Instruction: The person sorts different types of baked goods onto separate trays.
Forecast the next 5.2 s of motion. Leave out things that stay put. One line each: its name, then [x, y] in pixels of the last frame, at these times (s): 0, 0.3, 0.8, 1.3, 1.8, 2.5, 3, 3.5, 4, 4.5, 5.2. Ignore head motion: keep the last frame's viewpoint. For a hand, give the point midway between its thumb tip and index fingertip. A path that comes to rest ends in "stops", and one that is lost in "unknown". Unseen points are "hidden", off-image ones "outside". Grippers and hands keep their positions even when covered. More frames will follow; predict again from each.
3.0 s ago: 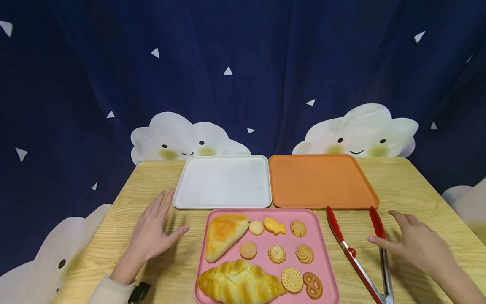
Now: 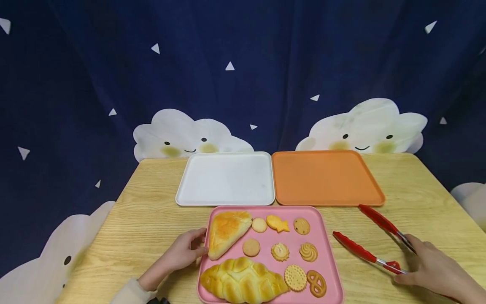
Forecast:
red and steel tongs: [389, 249] [392, 243] [379, 234] [353, 226] [328, 222] [310, 217] [298, 216] [284, 219] [275, 221] [273, 221] [279, 216]
triangular golden bread: [227, 231] [227, 231] [227, 231] [227, 231] [227, 231] [227, 231] [227, 231] [227, 231] [227, 231] [226, 231] [230, 220]
right hand: [401, 256] [404, 249] [383, 239] [351, 227] [327, 222] [306, 217] [294, 218] [280, 221] [272, 224] [270, 223] [277, 219]

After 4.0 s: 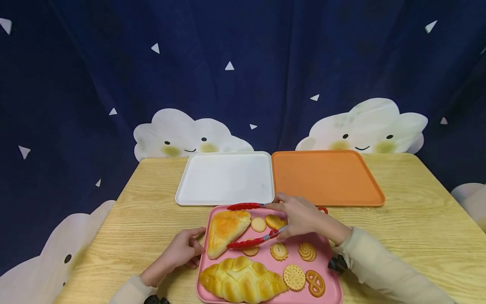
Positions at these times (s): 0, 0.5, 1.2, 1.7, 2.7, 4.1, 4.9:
red and steel tongs: [274, 220] [272, 221] [278, 215] [288, 211] [311, 198] [340, 184] [362, 178]
triangular golden bread: [226, 231] [225, 231] [229, 220] [240, 210] [264, 189] [304, 165] [329, 160]
right hand: [271, 223] [269, 223] [276, 219] [285, 212] [309, 200] [346, 188] [367, 183]

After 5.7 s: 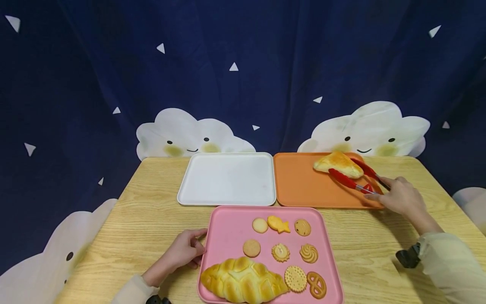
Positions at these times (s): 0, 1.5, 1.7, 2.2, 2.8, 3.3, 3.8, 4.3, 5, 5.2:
red and steel tongs: [368, 182] [371, 194] [368, 196] [362, 200] [354, 214] [346, 227] [336, 237] [328, 250] [318, 264] [315, 264]
right hand: [373, 186] [377, 198] [374, 201] [368, 204] [355, 218] [346, 230] [335, 240] [327, 253] [315, 267] [313, 268]

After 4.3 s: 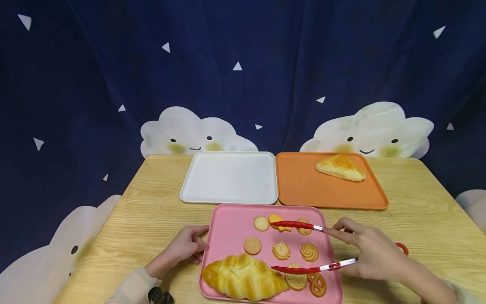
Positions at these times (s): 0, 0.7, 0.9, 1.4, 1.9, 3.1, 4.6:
red and steel tongs: [329, 248] [318, 262] [316, 262] [310, 264] [312, 260] [298, 263] [303, 245]
large croissant: [244, 277] [244, 277] [244, 277] [244, 277] [244, 272] [245, 272] [248, 243]
right hand: [328, 251] [316, 266] [313, 266] [306, 268] [310, 264] [295, 264] [302, 249]

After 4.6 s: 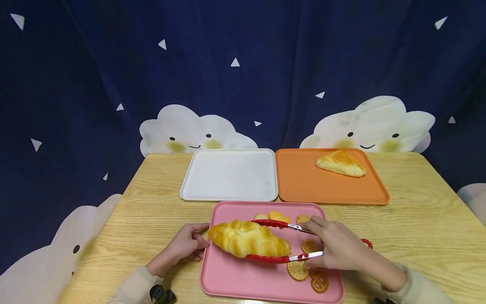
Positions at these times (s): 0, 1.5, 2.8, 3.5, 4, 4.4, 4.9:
red and steel tongs: [302, 241] [327, 201] [341, 185] [344, 186] [346, 194] [344, 202] [338, 209]
large croissant: [248, 240] [283, 187] [309, 173] stops
right hand: [302, 246] [333, 207] [350, 189] [353, 189] [355, 199] [352, 207] [342, 212]

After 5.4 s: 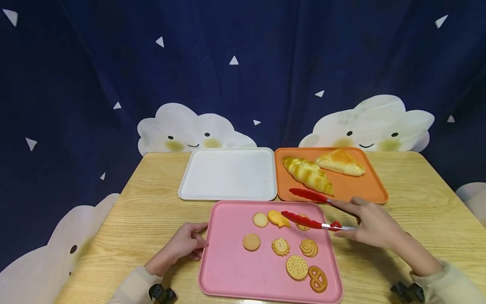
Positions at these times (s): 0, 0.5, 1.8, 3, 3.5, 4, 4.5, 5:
red and steel tongs: [331, 215] [325, 224] [320, 226] [311, 197] [302, 184] [295, 173] [289, 163] [283, 160]
fish-shaped cookie: [278, 219] [278, 219] [278, 219] [272, 190] [268, 176] [265, 164] [263, 156] [259, 155]
right hand: [334, 219] [325, 228] [319, 230] [309, 199] [302, 185] [298, 174] [291, 165] [284, 163]

